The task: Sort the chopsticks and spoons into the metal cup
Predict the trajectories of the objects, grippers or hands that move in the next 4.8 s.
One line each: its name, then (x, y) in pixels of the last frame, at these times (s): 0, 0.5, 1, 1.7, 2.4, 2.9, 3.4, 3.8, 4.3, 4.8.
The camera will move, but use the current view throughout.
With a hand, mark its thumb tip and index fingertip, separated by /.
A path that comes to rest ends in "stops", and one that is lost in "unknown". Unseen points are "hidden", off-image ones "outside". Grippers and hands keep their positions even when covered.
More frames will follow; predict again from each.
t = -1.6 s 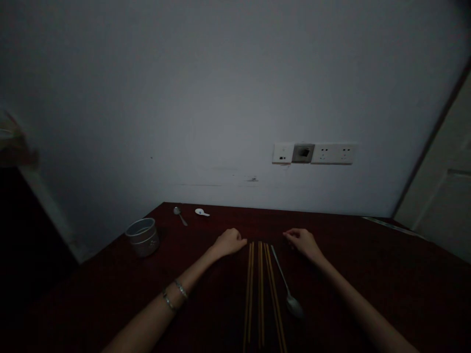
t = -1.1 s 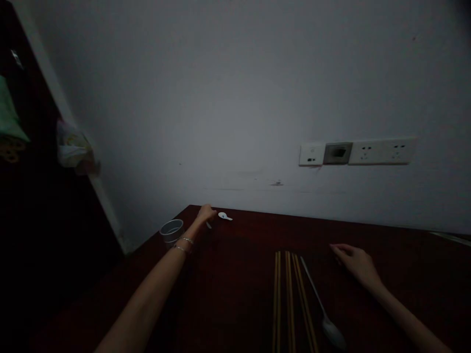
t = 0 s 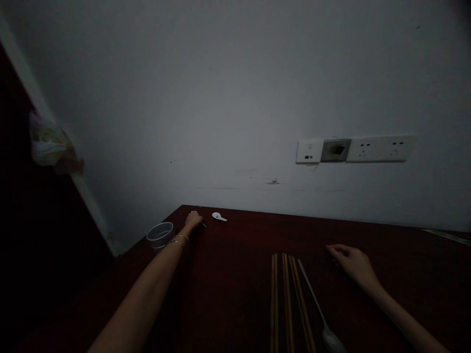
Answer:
shorter metal spoon: (201, 220) (224, 205) (283, 222) (289, 223) (306, 271) (343, 281) (342, 299) (340, 300) (343, 305) (341, 306)
left hand: (201, 220)/(199, 220) (224, 203)/(222, 212) (279, 217)/(276, 223) (292, 232)/(295, 223) (312, 247)/(312, 250) (314, 272)/(309, 264) (322, 296)/(310, 278) (321, 299)/(310, 282) (322, 302)/(312, 285) unknown
right hand: (328, 247)/(327, 252) (328, 246)/(326, 250) (288, 233)/(285, 245) (303, 245)/(310, 255) (314, 233)/(312, 239) (321, 239)/(322, 244) (315, 256)/(318, 261) (314, 260)/(317, 262) (316, 264)/(320, 265) (321, 247)/(329, 258)

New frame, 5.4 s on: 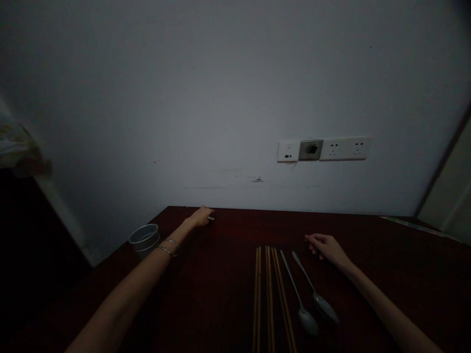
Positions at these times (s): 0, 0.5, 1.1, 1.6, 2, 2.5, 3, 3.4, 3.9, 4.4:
white ceramic soup spoon: (210, 217) (211, 217) (244, 208) (286, 232) (283, 237) (301, 243) (326, 270) (324, 275) stops
left hand: (207, 220)/(215, 214) (212, 219)/(211, 224) (247, 198)/(246, 200) (288, 216)/(284, 218) (286, 220)/(281, 225) (281, 217)/(277, 214) (251, 214)/(254, 223) (248, 220)/(251, 228) (251, 223)/(253, 232) (255, 239)/(255, 241)
right hand: (305, 237)/(306, 244) (305, 236)/(307, 244) (305, 235)/(306, 242) (301, 229)/(300, 235) (285, 231)/(282, 232) (295, 232)/(296, 237) (320, 260)/(323, 262) (319, 267)/(323, 268) stops

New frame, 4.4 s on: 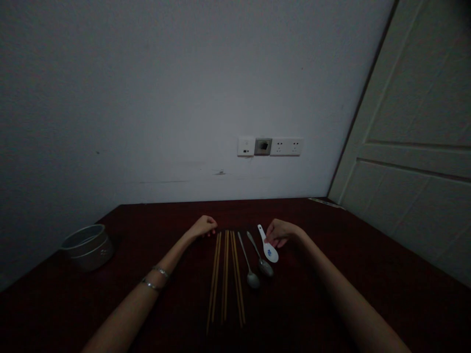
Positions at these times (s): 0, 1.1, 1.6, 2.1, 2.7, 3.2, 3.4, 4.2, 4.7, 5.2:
metal cup: (88, 247) (88, 247) (84, 254) (90, 248) (209, 206) (235, 208) (238, 209) (238, 210) (234, 210) (234, 210)
left hand: (216, 227)/(216, 229) (96, 211)/(79, 193) (88, 259)/(85, 238) (101, 241)/(93, 235) (213, 204)/(207, 195) (239, 209)/(233, 200) (241, 212)/(235, 202) (240, 214)/(233, 203) (214, 216)/(214, 212) (221, 242)/(212, 246)
right hand: (264, 244)/(268, 242) (281, 224)/(281, 221) unknown

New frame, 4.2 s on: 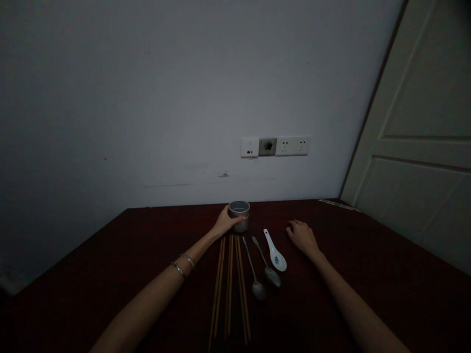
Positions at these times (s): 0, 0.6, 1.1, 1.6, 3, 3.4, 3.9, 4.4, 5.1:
pair of wooden chopsticks: (219, 287) (219, 287) (219, 287) hidden (236, 237) (237, 238) (234, 237) (230, 234) (231, 232)
left hand: (244, 218)/(237, 206) (217, 220)/(217, 216) (224, 248)/(216, 251) unknown
right hand: (289, 228)/(289, 224) (289, 227)/(289, 224) (289, 228)/(289, 224) (289, 228)/(289, 224) (229, 221)/(229, 221) (233, 227)/(228, 223) (254, 191)/(249, 188) (241, 197)/(235, 191) (241, 197)/(238, 196)

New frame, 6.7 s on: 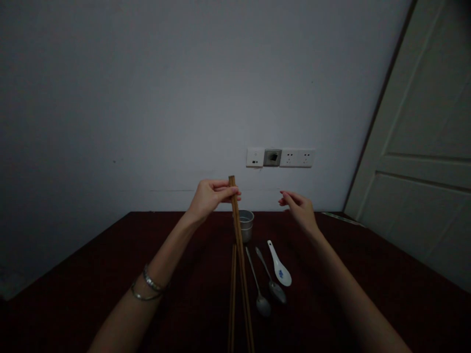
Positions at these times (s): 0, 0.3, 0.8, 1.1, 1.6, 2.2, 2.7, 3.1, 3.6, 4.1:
pair of wooden chopsticks: hidden (247, 175) (249, 185) (247, 192) (244, 198) (242, 200) (242, 201) (243, 201) (249, 203) (249, 203)
left hand: (239, 188)/(239, 190) (240, 149)/(239, 151) (246, 166)/(245, 167) (245, 176)/(244, 177) (242, 186)/(242, 187) (241, 188)/(241, 189) (241, 192)/(241, 190) (242, 194)/(241, 192) (243, 201)/(242, 198) (233, 201)/(234, 201)
right hand: (284, 195)/(280, 194) (297, 221)/(294, 221) (297, 222)/(293, 226) (296, 222)/(292, 227) stops

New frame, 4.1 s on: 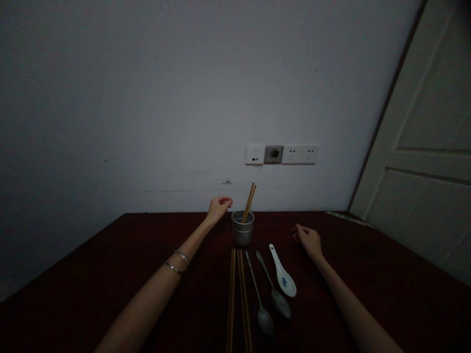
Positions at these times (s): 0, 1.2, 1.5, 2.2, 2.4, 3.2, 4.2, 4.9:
pair of wooden chopsticks: (232, 300) (232, 306) (232, 307) (227, 298) (228, 276) (242, 257) stops
left hand: (232, 202)/(233, 202) (237, 270)/(230, 270) (237, 271)/(231, 268) (238, 261)/(231, 260) (234, 237)/(230, 241) (250, 229)/(244, 226) (257, 239)/(258, 246) (253, 238)/(254, 245)
right hand: (296, 225)/(293, 232) (294, 229)/(291, 234) (293, 229)/(290, 234) (295, 223)/(291, 227) (290, 204)/(285, 206) (245, 212)/(245, 211) (250, 212)/(248, 194) (265, 201)/(259, 188)

